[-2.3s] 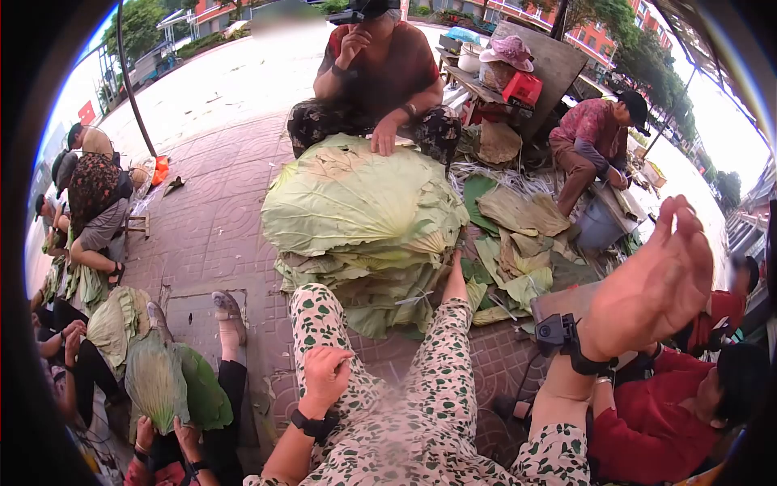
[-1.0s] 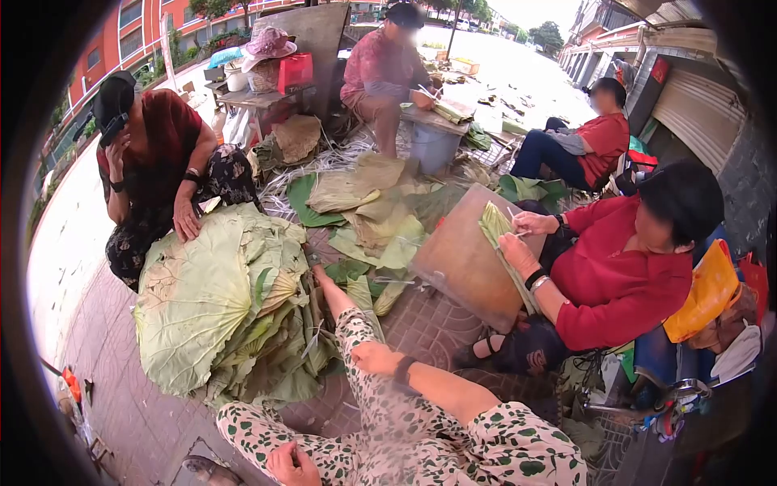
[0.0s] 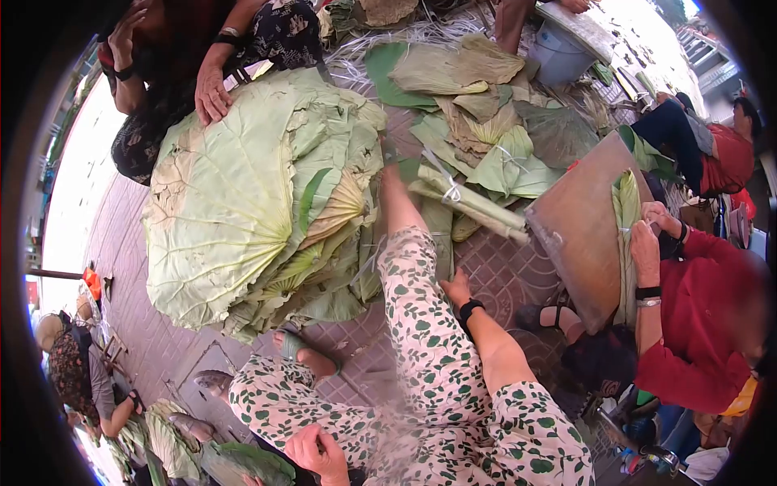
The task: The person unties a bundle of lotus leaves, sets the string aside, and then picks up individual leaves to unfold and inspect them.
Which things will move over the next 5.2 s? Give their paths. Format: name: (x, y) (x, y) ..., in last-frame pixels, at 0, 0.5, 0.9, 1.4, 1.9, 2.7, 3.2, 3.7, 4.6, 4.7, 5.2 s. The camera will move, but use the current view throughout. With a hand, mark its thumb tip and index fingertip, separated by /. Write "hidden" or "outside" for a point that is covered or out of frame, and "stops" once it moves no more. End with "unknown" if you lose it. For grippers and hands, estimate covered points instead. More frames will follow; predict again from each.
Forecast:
bundle of lotus leaves: (438, 237) (440, 232) (483, 292) (416, 439) (302, 386) (305, 369) (321, 369) (334, 366) (331, 357) (329, 364) (301, 377)
white plastic string: hidden (440, 229) (463, 265) (410, 345) (350, 422) (361, 409) (367, 418) (367, 421) (418, 449) (431, 445) (458, 347)
left hand: (321, 434)/(322, 432) (319, 429)/(318, 426) (322, 438)/(319, 437) (369, 439)/(338, 427) (335, 425)/(327, 403) (341, 423)/(337, 401) (351, 423)/(349, 405) (355, 417)/(355, 397) (336, 404)/(334, 381) (337, 412)/(335, 390) (316, 420)/(310, 402)
right hand: (439, 283)/(452, 268) (445, 274)/(443, 269) (506, 293)/(499, 282) (416, 449)/(394, 432) (377, 410)/(373, 382) (355, 422)/(363, 424) (366, 427)/(372, 429) (365, 425)/(370, 429) (418, 451)/(425, 451) (462, 451)/(460, 450) (577, 336)/(571, 344)

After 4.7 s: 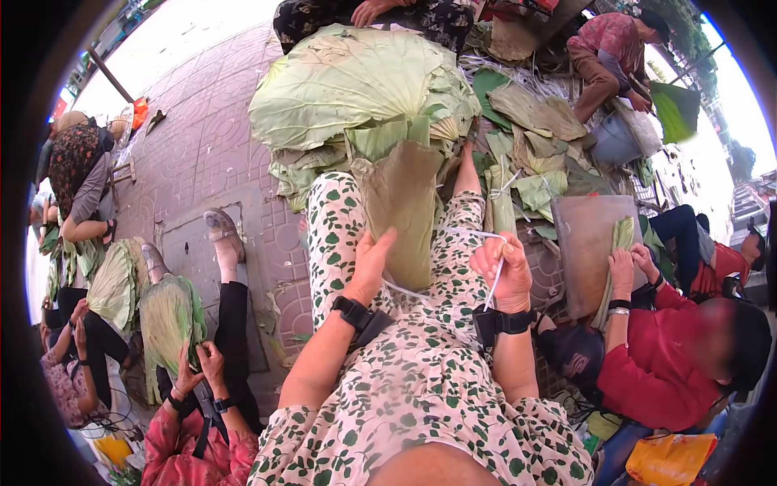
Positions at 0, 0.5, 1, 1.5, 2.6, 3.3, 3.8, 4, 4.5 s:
bundle of lotus leaves: (396, 204) (371, 200) (373, 201) (355, 209) (384, 209) (399, 224) (416, 213) (410, 213) (449, 191)
white plastic string: (486, 241) (497, 229) (522, 282) hidden hidden hidden hidden hidden hidden
left hand: (391, 230)/(393, 220) (368, 230)/(367, 219) (371, 229)/(370, 218) (343, 228)/(354, 212) (338, 225)/(364, 208) (373, 234)/(384, 226) (361, 225)/(378, 218) (360, 225)/(378, 217) (398, 239)/(380, 215)
right hand: (511, 245)/(502, 260) (579, 249)/(574, 251) (514, 315)/(511, 319) (499, 337)/(502, 331) (455, 259)/(462, 236) (474, 247)/(468, 239) (456, 267)/(452, 244) (446, 272)/(442, 254) (469, 245)/(466, 231)

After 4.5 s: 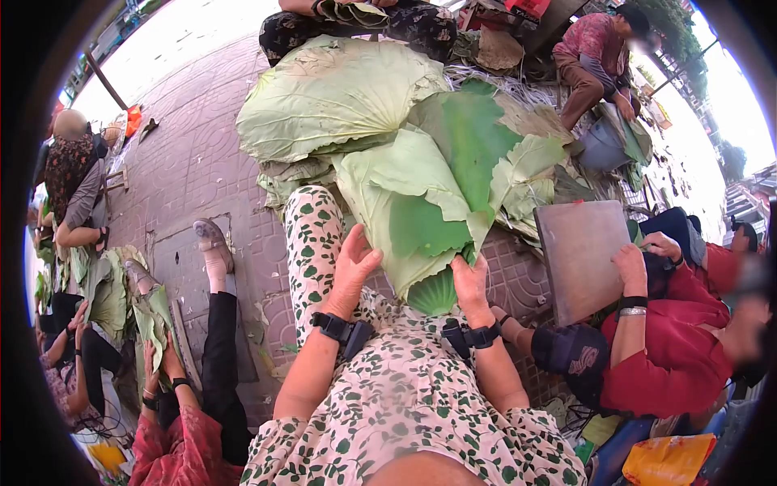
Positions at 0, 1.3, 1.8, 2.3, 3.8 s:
bundle of lotus leaves: (431, 200) (397, 205) (391, 205) (392, 189) (390, 198)
left hand: (379, 250)/(362, 226) (347, 239)/(357, 230) (351, 245)/(358, 234) (343, 237)/(363, 228) (354, 247)/(370, 237)
right hand: (452, 255)/(448, 241) (431, 256)/(436, 237) (452, 254)/(447, 241) (432, 263)/(429, 243) (429, 271)/(419, 252)

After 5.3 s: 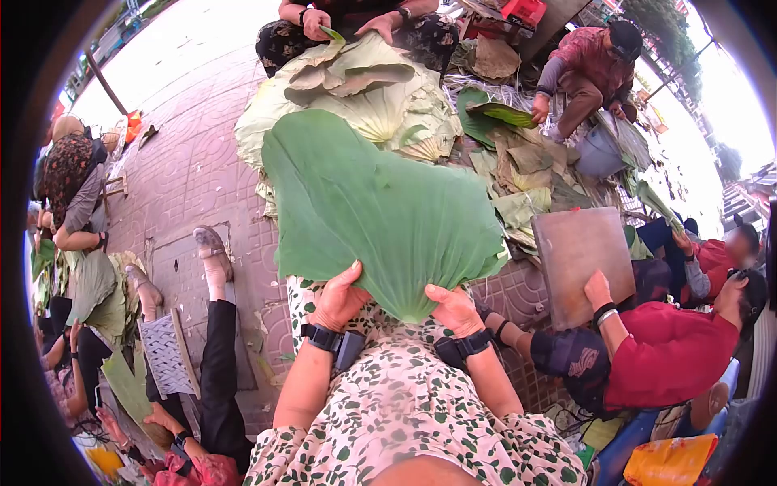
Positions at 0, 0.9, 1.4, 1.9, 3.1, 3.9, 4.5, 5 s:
bundle of lotus leaves: (382, 219) (384, 218) (527, 196) (638, 241) (662, 105) (360, 109) stops
left hand: (356, 261)/(375, 253) (368, 273)/(384, 264) (370, 272)/(381, 258) (368, 271)/(377, 259) (365, 269)/(370, 260) (383, 272)/(386, 261) (388, 281)/(388, 271) (388, 282)/(387, 272)
right hand: (428, 288)/(417, 266) (430, 278)/(424, 257) (553, 275)/(564, 246) (654, 315)/(661, 294) (658, 140)/(662, 130) (413, 180)/(412, 157) (435, 264)/(433, 251) (438, 265)/(433, 253)

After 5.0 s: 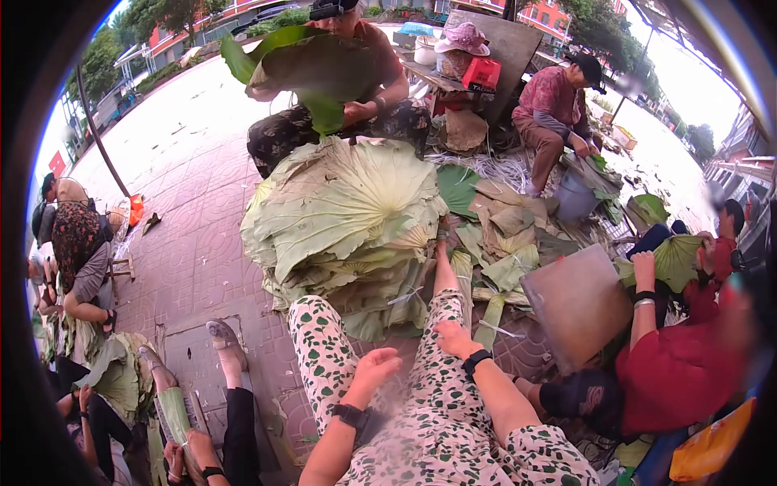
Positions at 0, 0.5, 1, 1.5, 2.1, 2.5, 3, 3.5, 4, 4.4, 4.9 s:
left hand: (396, 360)/(394, 352) (396, 361)/(396, 354) (396, 361)/(397, 353) (396, 361)/(395, 353) (398, 360)/(396, 352) (397, 360)/(396, 353) (398, 360)/(397, 352) (398, 360)/(397, 353) (330, 290)/(329, 277) (333, 308)/(322, 291) (332, 303)/(318, 296)

